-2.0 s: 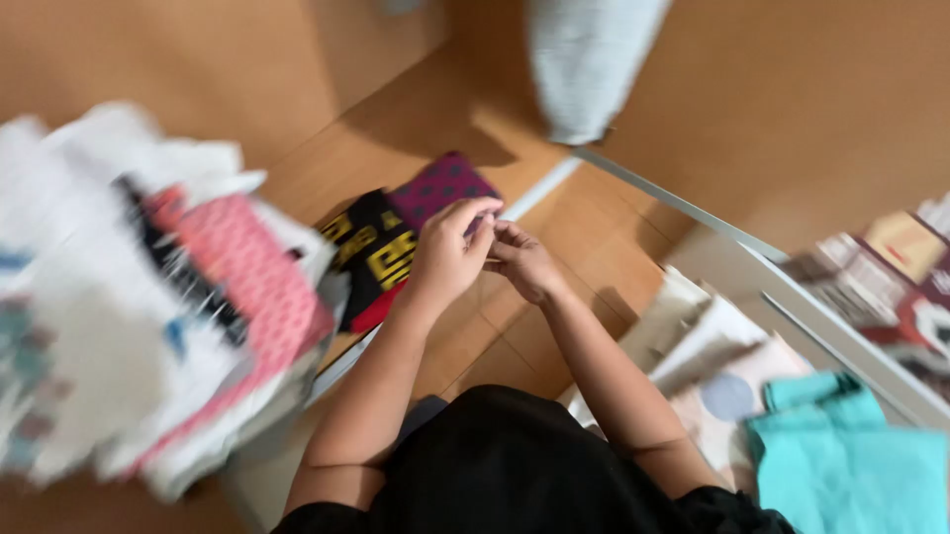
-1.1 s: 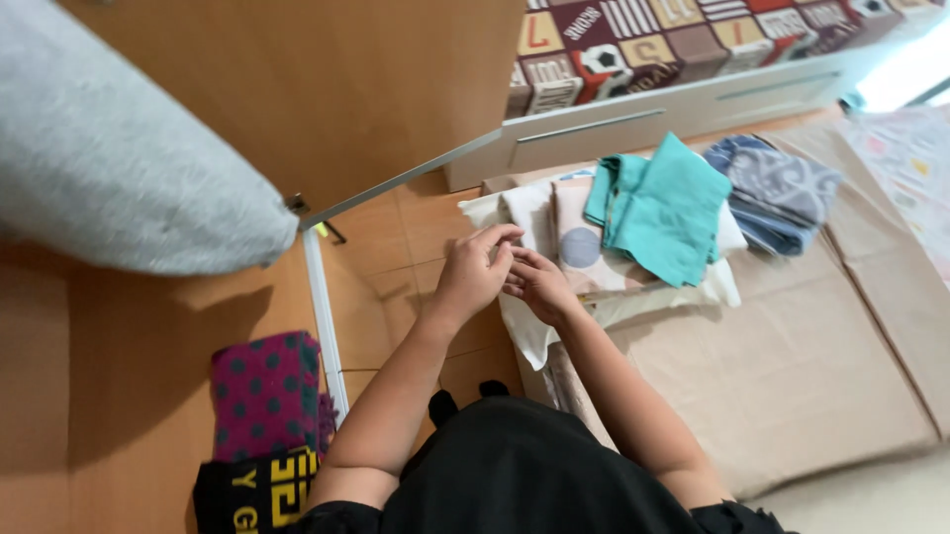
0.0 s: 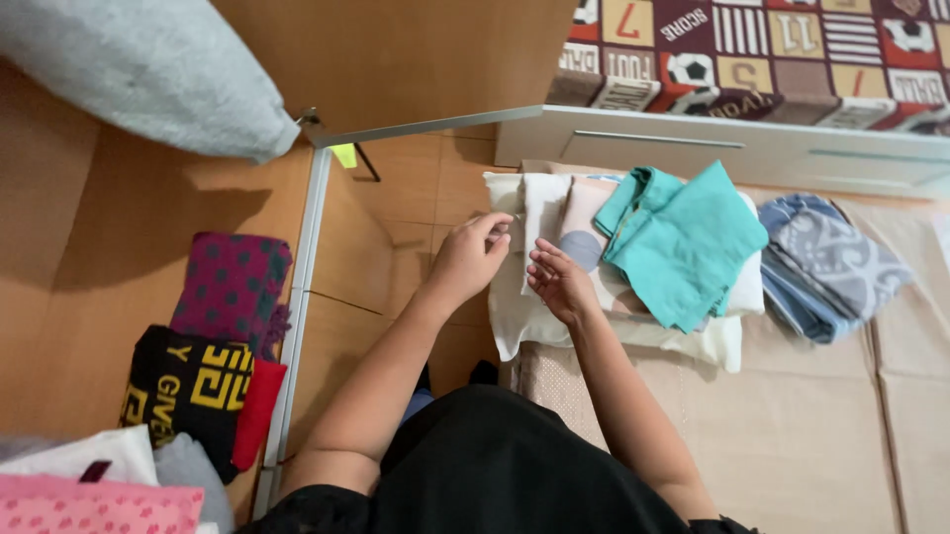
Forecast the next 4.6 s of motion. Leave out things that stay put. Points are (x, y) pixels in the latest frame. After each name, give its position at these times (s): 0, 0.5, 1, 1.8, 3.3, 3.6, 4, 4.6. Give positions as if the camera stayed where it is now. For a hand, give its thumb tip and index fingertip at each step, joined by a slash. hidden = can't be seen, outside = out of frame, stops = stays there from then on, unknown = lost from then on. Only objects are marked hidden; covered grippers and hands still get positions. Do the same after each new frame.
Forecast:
wooden wardrobe door: (401, 59) (401, 59) outside outside outside outside outside outside
left hand: (505, 236)/(507, 218) (489, 185)/(491, 169) (495, 87)/(500, 54) (508, 96)/(517, 63) (247, 280)/(227, 245) (167, 285)/(120, 245) (132, 273)/(76, 245) (143, 251)/(125, 240)
right hand: (546, 254)/(539, 241) (535, 177)/(527, 165) (523, 46)/(520, 35) (531, 65)/(521, 60) (189, 208)/(176, 191) (87, 240)/(63, 219) (193, 259)/(182, 241) (325, 260)/(318, 249)

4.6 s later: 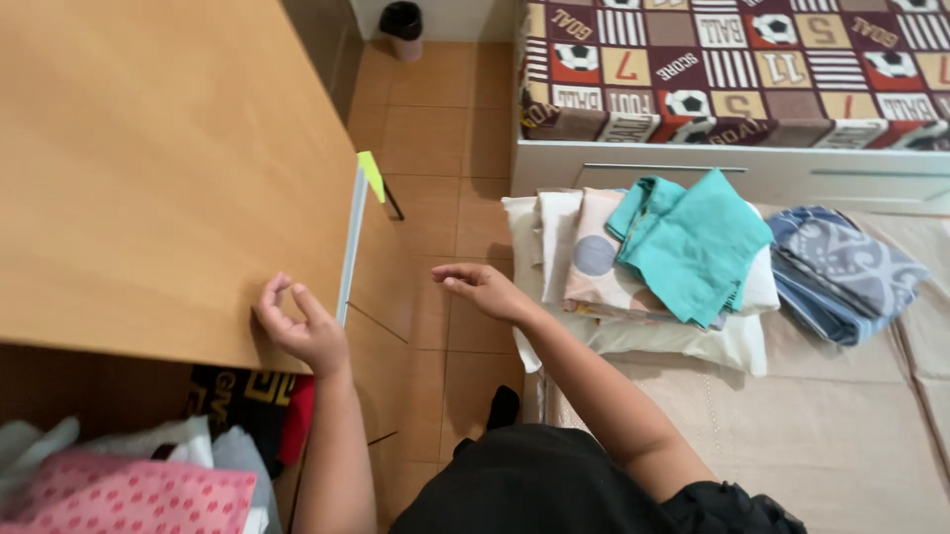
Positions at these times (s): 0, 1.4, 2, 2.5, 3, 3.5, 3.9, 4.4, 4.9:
folded teal cloth: (698, 245) (698, 245) (698, 245) (730, 246) (711, 255) (714, 187) (753, 175) (691, 170) (675, 195)
folded teal cloth: (641, 208) (641, 208) (641, 208) (663, 223) (644, 230) (653, 180) (666, 176) (642, 169) (621, 186)
left hand: (296, 287)/(281, 278) (651, 204)/(658, 199) (662, 220)/(681, 216) (654, 221)/(685, 220) (650, 222)/(667, 225) (671, 170)/(683, 178) (666, 168)/(666, 174) (675, 165)/(686, 167) (669, 154)/(686, 145)
right hand: (447, 282)/(435, 273) (674, 273)/(681, 272) (668, 280)/(689, 286) (648, 275)/(678, 293) (657, 294)/(671, 303) (693, 234)/(699, 242) (759, 210)/(767, 220) (669, 145)/(694, 150) (653, 232)/(669, 245)

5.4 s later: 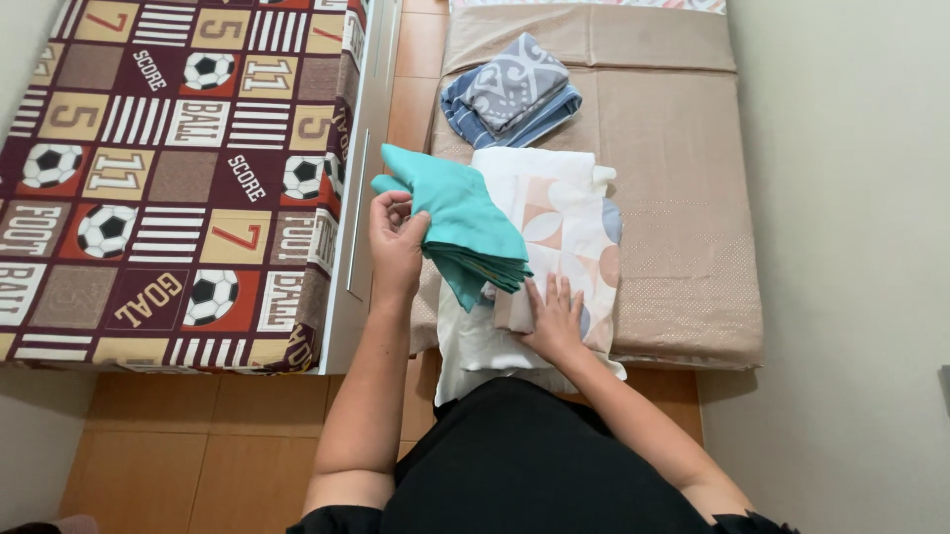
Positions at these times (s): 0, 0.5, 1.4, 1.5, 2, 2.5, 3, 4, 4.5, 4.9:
folded teal cloth: (463, 215) (478, 225) (707, 283) (728, 294) (682, 338) stops
folded teal cloth: (469, 271) (479, 283) (701, 331) (722, 335) (670, 329) stops
peach cloth with blue circles: (564, 252) (573, 244) (762, 252) (782, 258) (751, 290) (732, 247) stops
folded diamond-print linen bundle: hidden (540, 315) (540, 315) (540, 315) (540, 315) (555, 315) (577, 320) (720, 289) (734, 306) (734, 306)
white quilted mattress protector: (527, 181) (527, 181) (527, 181) (527, 181) (527, 181) (527, 181) (527, 181) (527, 181) (527, 181) (556, 252)
left hand: (426, 214)/(407, 195) (441, 223)/(425, 204) (722, 280)/(716, 264) (738, 284)/(731, 269) (660, 337)/(657, 330) (528, 292)/(494, 267) (541, 306)/(519, 283) (656, 283)/(657, 269) (572, 290)/(560, 286) (584, 343)/(562, 311)
right hand: (514, 341)/(529, 277) (596, 292)/(598, 269) (776, 293)/(776, 266) (795, 294)/(791, 267) (670, 349)/(663, 340) (579, 324)/(585, 313) (610, 331)/(603, 326) (702, 320)/(700, 311) (575, 340)/(578, 347) (568, 300)/(564, 306)

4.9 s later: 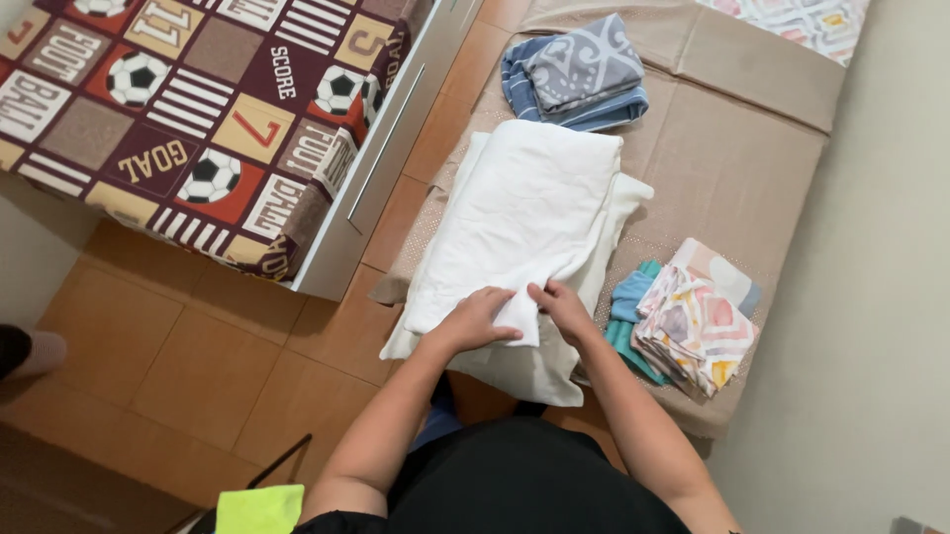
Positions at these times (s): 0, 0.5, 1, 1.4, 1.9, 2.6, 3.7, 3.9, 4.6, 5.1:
white quilted mattress protector: (512, 234) (510, 220) (506, 223) (496, 220) (459, 201) (388, 219) (277, 222) (253, 222) (182, 201) (183, 182)
left hand: (518, 334)/(512, 296) (464, 262)/(464, 255) (413, 214)/(417, 202) (360, 196)/(368, 186) (340, 187)/(350, 177) (339, 238)/(347, 227) (255, 202)/(259, 184) (214, 202)/(217, 184) (82, 143)/(91, 127) (70, 153)/(76, 138)
right hand: (529, 286)/(526, 292) (501, 276)/(498, 264) (500, 266)/(507, 257) (580, 220)/(565, 207) (572, 208)/(554, 188) (499, 172)/(478, 139) (331, 224)/(325, 203) (321, 209)/(306, 183) (217, 128)/(232, 133) (243, 80)/(256, 89)

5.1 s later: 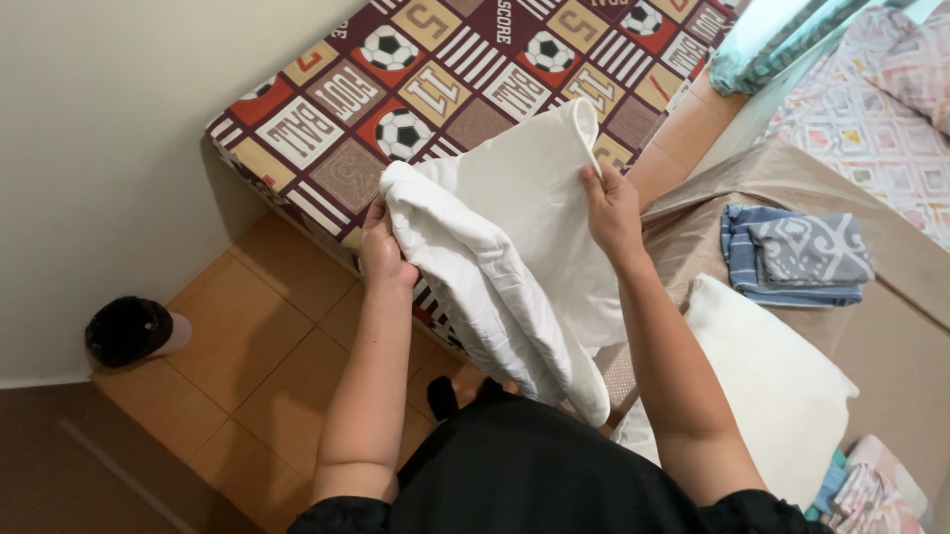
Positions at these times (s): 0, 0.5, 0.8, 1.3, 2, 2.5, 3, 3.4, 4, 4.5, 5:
white quilted mattress protector: (505, 252) (494, 164) (490, 160) (513, 158) (524, 160) (527, 132) (526, 146) (525, 165) (570, 143) (574, 97) (584, 108)
left hand: (391, 198)/(394, 183) (388, 170)/(393, 155) (429, 174)/(434, 166) (449, 166)/(452, 160) (459, 148)/(463, 142) (509, 137)/(483, 128) (590, 207)/(578, 185) (560, 171)/(556, 168) (590, 63)/(588, 52) outside (511, 61)/(491, 43)
right hand: (583, 171)/(576, 176) (593, 52)/(584, 58) (567, 95)/(567, 114) (574, 117)/(570, 114) (544, 247)/(540, 237) (559, 160)/(552, 165) (581, 131)/(572, 137) (591, 162)/(576, 150) (578, 173)/(578, 172) (593, 144)/(590, 151) (637, 37)/(632, 43)

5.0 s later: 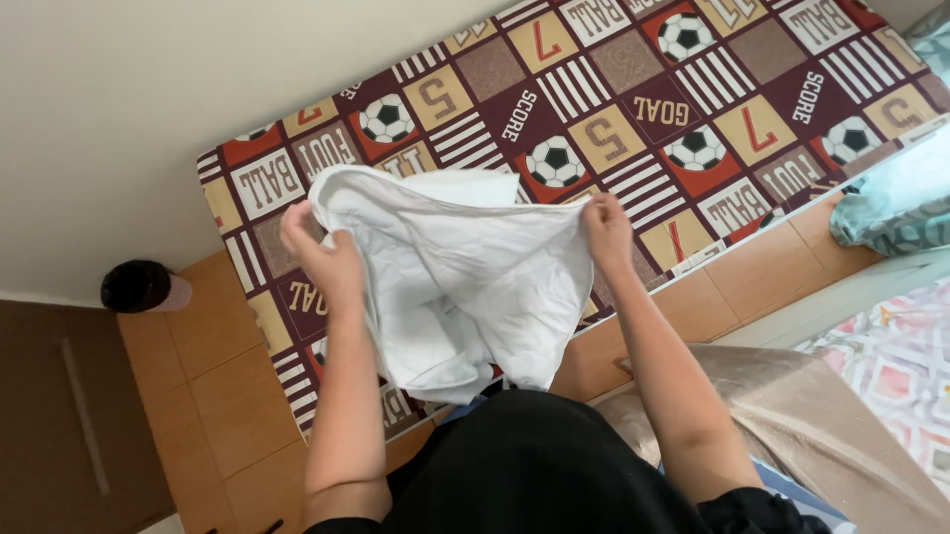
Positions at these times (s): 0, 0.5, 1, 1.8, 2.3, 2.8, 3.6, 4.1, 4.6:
white quilted mattress protector: (453, 282) (452, 297) (463, 288) (564, 269) (553, 300) (576, 299) (616, 274) (629, 220) (654, 202)
left hand: (345, 221)/(318, 200) (540, 261)/(543, 253) (479, 160)/(476, 151) (445, 242)/(440, 242) (649, 246)/(643, 212) (720, 207)/(708, 210) (742, 128)/(741, 128) (762, 82)/(764, 87) (843, 99)/(838, 104)
right hand: (592, 204)/(587, 207) (543, 270)/(546, 264) (575, 318)/(576, 308) (730, 132)/(716, 111) (713, 219)/(710, 203) (758, 216)/(756, 203) (778, 133)/(751, 135) (849, 33)/(815, 30) (815, 78)/(795, 94)

